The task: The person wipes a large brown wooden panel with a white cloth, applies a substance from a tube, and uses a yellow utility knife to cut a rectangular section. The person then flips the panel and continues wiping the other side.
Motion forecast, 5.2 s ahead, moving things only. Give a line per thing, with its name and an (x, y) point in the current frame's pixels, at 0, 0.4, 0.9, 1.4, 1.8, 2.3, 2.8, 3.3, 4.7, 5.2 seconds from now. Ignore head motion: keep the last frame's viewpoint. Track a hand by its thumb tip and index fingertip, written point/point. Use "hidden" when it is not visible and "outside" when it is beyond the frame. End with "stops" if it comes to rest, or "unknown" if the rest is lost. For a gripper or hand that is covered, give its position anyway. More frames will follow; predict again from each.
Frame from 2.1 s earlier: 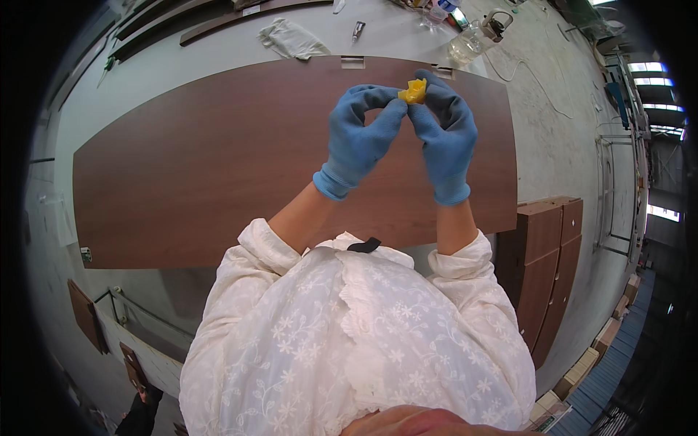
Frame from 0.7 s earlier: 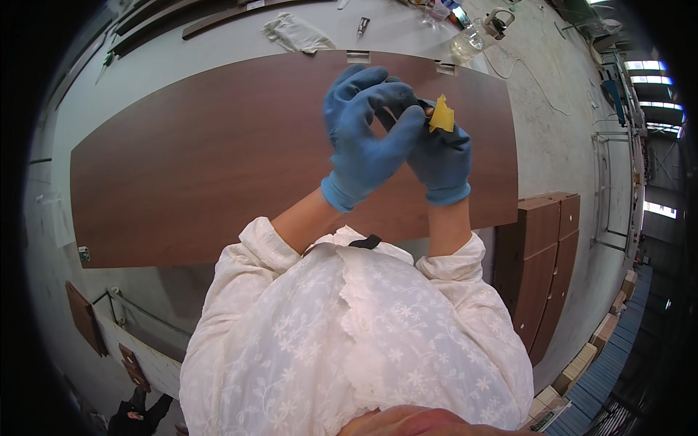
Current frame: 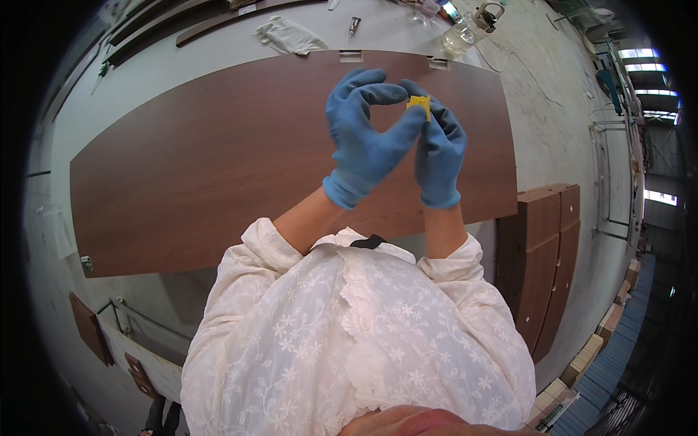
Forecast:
yellow piece of tape: (419, 106) (436, 118) (474, 148) (496, 163) (493, 169) (491, 188) (469, 211) (398, 255) hidden hidden
left hand: (418, 111)/(399, 96) (430, 124)/(429, 120) (468, 152)/(469, 147) (489, 171)/(488, 165) (492, 179)/(492, 169) (492, 188)/(492, 184) (469, 216)/(465, 214) (365, 251)/(362, 243) (339, 277)/(333, 257) (296, 227)/(283, 216)
right hand: (424, 111)/(414, 93) (444, 119)/(436, 105) (486, 139)/(474, 129) (504, 168)/(505, 158) (494, 183)/(498, 171) (497, 192)/(494, 181) (463, 219)/(459, 211) (398, 261)/(396, 260) (337, 251)/(326, 251) (372, 203)/(368, 203)

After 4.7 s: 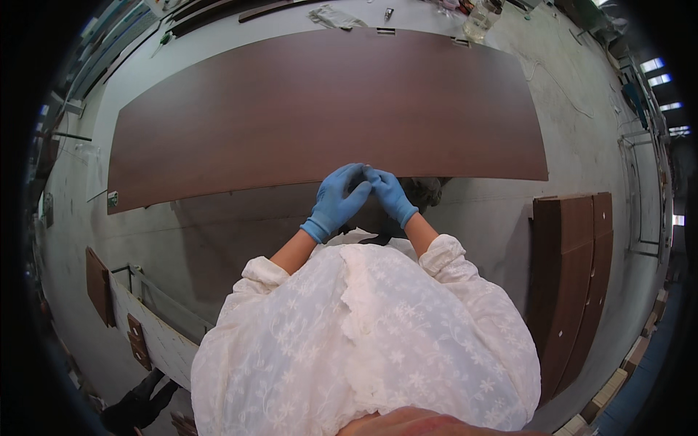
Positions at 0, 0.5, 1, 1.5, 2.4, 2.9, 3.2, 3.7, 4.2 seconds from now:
white cloth: (336, 17) (336, 17) (336, 17) (335, 19) (317, 56) (307, 45) (222, 125) (397, 50) (386, 62)
left hand: (366, 186)/(362, 170) (330, 150)/(318, 144) (304, 89)/(287, 78) (311, 87)/(295, 76) (310, 84)/(293, 72) (238, 118)/(219, 117) (183, 127)/(177, 132) (224, 98)/(214, 99) (333, 69)/(315, 61)
right hand: (367, 167)/(356, 176) (403, 143)/(400, 147) (365, 65)/(364, 61) (332, 28)/(333, 23) (309, 74)/(309, 59) (291, 50)/(298, 36) (214, 148)/(203, 138) (383, 48)/(399, 36) (376, 71)/(377, 55)

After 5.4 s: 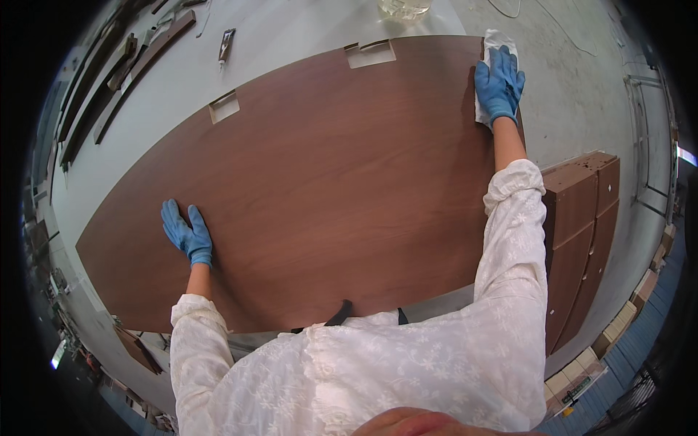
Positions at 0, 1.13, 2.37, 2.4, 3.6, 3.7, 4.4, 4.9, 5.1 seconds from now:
white cloth: (498, 74) (423, 85) (448, 110) (447, 110) (499, 84) (467, 88) (520, 181) (286, 234) (329, 244)
right hand: (476, 61)/(491, 44) (402, 77)/(409, 54) (430, 48)/(447, 47) (430, 47)/(447, 46) (474, 73)/(489, 58) (433, 77)/(451, 56) (507, 166)/(522, 155) (269, 262)/(256, 239) (311, 271)/(301, 247)

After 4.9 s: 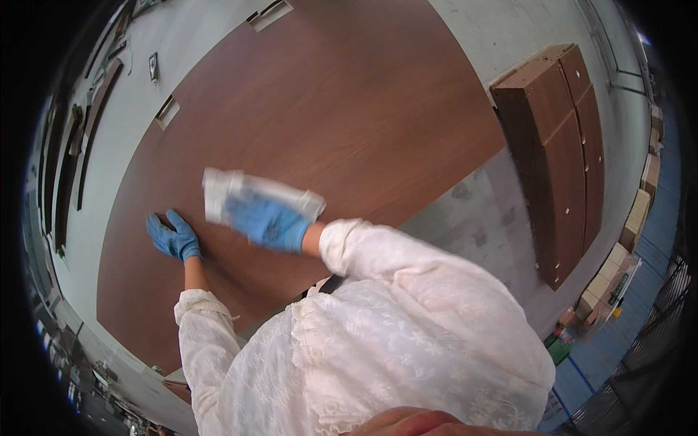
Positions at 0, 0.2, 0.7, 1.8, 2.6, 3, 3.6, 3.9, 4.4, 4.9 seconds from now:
white cloth: (256, 198) (302, 194) (460, 138) (241, 297) (258, 244) (253, 255) (208, 153) (210, 292) (233, 279) (210, 292)
left hand: (170, 210)/(152, 214) (170, 211)/(152, 215) (169, 203)/(153, 208) (217, 327)/(223, 333) (262, 330)/(274, 329) (235, 324)/(244, 315) (211, 325)/(226, 327) (211, 325)/(228, 327) (232, 335)/(242, 314) (257, 361)/(269, 350)
right hand: (251, 231)/(230, 213) (294, 227)/(276, 207) (433, 142)/(447, 120) (250, 321)/(226, 312) (256, 270)/(239, 249) (254, 276)/(235, 258) (192, 180)/(182, 148) (233, 318)/(203, 310) (251, 296)/(224, 283) (221, 301)/(202, 291)

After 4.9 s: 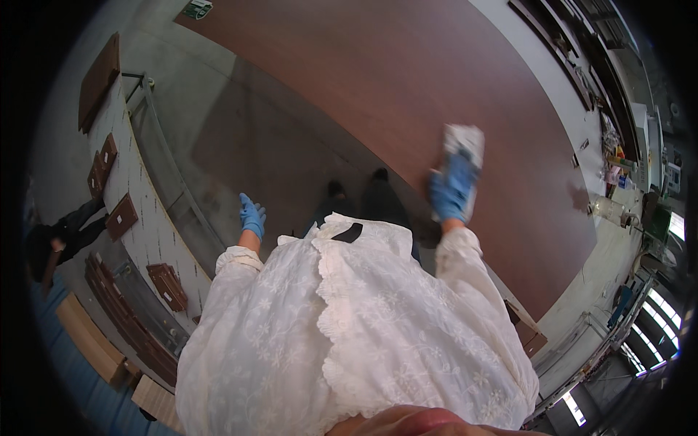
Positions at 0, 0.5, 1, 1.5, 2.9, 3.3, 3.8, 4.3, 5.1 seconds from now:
white cloth: (461, 167) (325, 81) (409, 103) (192, 21) (376, 123) (324, 38) (442, 217) (295, 35) (431, 218)
left hand: (239, 192)/(249, 201) (245, 125)/(254, 137) (206, 161)/(215, 169) (163, 105)/(170, 113) (186, 27)/(191, 35) (177, 18)/(176, 37) (175, 19)/(174, 40) (175, 22)/(173, 41) (169, 56)/(171, 43)
right hand: (438, 172)/(453, 152) (293, 105)/(306, 69) (385, 95)/(415, 88) (167, 40)/(173, 19) (383, 88)/(406, 96) (300, 39)/(329, 24) (449, 200)/(461, 215) (270, 40)/(292, 18) (451, 207)/(454, 233)

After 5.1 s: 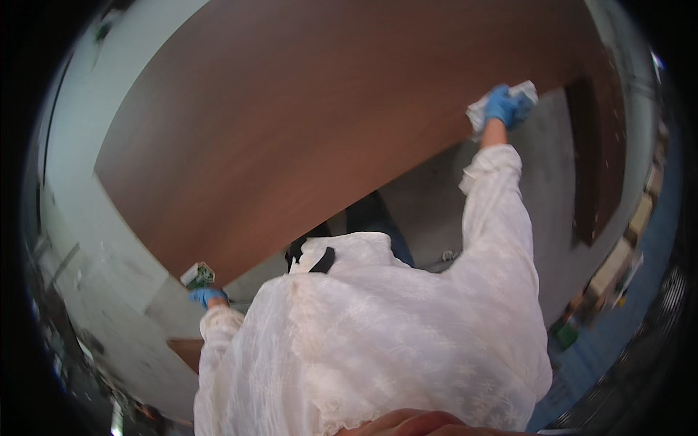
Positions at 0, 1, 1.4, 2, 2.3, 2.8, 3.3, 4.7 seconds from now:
white cloth: (503, 106) (175, 255) (172, 259) (210, 255) (134, 160) (234, 249) (125, 183) (177, 60)
left hand: (225, 295)/(209, 291) (206, 297)/(216, 272) (205, 291)/(214, 267) (203, 296)/(208, 293) (197, 308)/(199, 305) (183, 306)/(183, 302) (158, 255)/(154, 262) (163, 247)/(155, 260)
right hand: (504, 85)/(523, 95) (182, 283)/(163, 273) (183, 287)/(164, 280) (233, 271)/(218, 276) (130, 179)/(118, 171) (255, 258)/(243, 270) (130, 198)/(117, 197) (161, 76)/(157, 59)

